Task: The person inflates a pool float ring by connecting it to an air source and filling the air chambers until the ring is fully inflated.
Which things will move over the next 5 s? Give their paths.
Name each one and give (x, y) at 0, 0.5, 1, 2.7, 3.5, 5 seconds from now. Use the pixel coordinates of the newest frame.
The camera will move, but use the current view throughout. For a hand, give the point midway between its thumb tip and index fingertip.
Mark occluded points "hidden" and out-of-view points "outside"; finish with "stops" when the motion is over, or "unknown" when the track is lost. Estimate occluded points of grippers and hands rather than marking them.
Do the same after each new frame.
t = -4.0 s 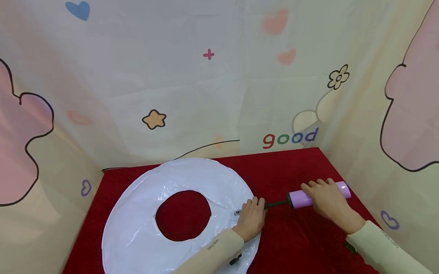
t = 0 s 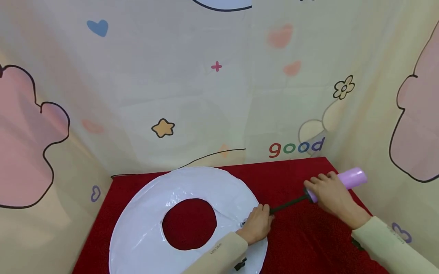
purple hand air pump: (317, 193) (294, 203) (310, 198) (308, 196) (309, 197) (313, 193)
right hand: (306, 191) (283, 201) (296, 197) unknown

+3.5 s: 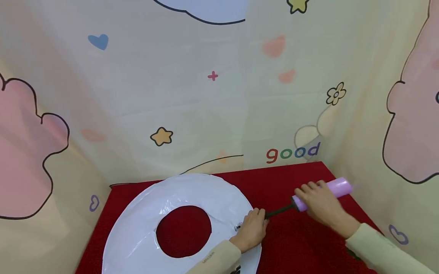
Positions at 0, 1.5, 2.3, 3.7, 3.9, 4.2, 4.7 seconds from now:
purple hand air pump: (306, 200) (310, 197) (309, 198) (301, 204) (308, 204) (292, 212) (314, 198)

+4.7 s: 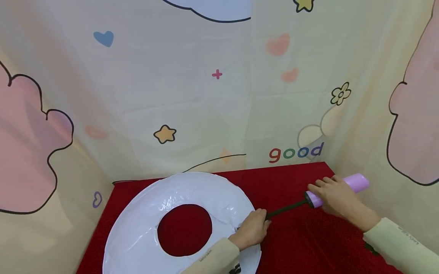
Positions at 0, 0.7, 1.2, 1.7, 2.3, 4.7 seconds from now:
purple hand air pump: (318, 198) (308, 196) (289, 208) (306, 200) (308, 196) (310, 202)
right hand: (308, 194) (301, 193) (280, 204) (295, 198) (299, 194) (301, 199)

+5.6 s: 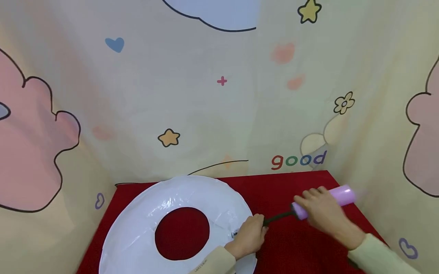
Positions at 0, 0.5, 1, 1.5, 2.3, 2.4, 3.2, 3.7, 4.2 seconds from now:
purple hand air pump: (306, 208) (302, 215) (288, 219) (310, 210) (315, 206) (301, 213) (304, 210) (297, 210) (291, 212)
right hand: (294, 205) (295, 209) (279, 215) (300, 206) (302, 203) (294, 206) (298, 205) (289, 205) (279, 209)

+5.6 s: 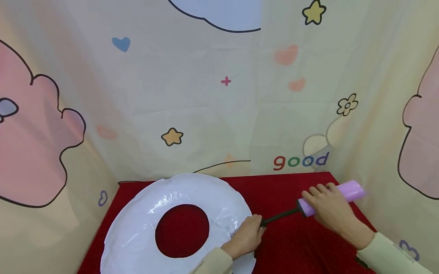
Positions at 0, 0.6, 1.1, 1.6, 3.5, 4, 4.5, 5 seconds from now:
purple hand air pump: (311, 205) (307, 199) (284, 220) (305, 210) (304, 217) (292, 221) (306, 217) (297, 217)

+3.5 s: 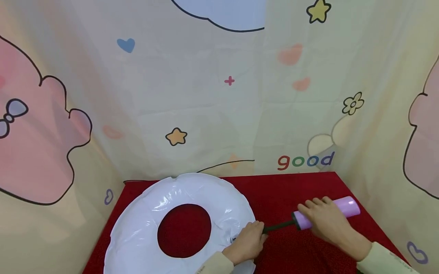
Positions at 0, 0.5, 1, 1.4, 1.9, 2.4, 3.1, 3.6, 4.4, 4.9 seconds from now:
purple hand air pump: (308, 218) (296, 221) (310, 218) (301, 217) (297, 217) (316, 208) (317, 211) (306, 215) (312, 214) (292, 224)
left hand: (264, 230) (271, 228) (269, 228) (267, 227) (272, 224) (269, 225) (267, 228) (264, 229) (264, 227) (267, 227)
right hand: (303, 213) (288, 218) (299, 213) (293, 212) (287, 214) (306, 205) (306, 207) (299, 209) (304, 210) (285, 219)

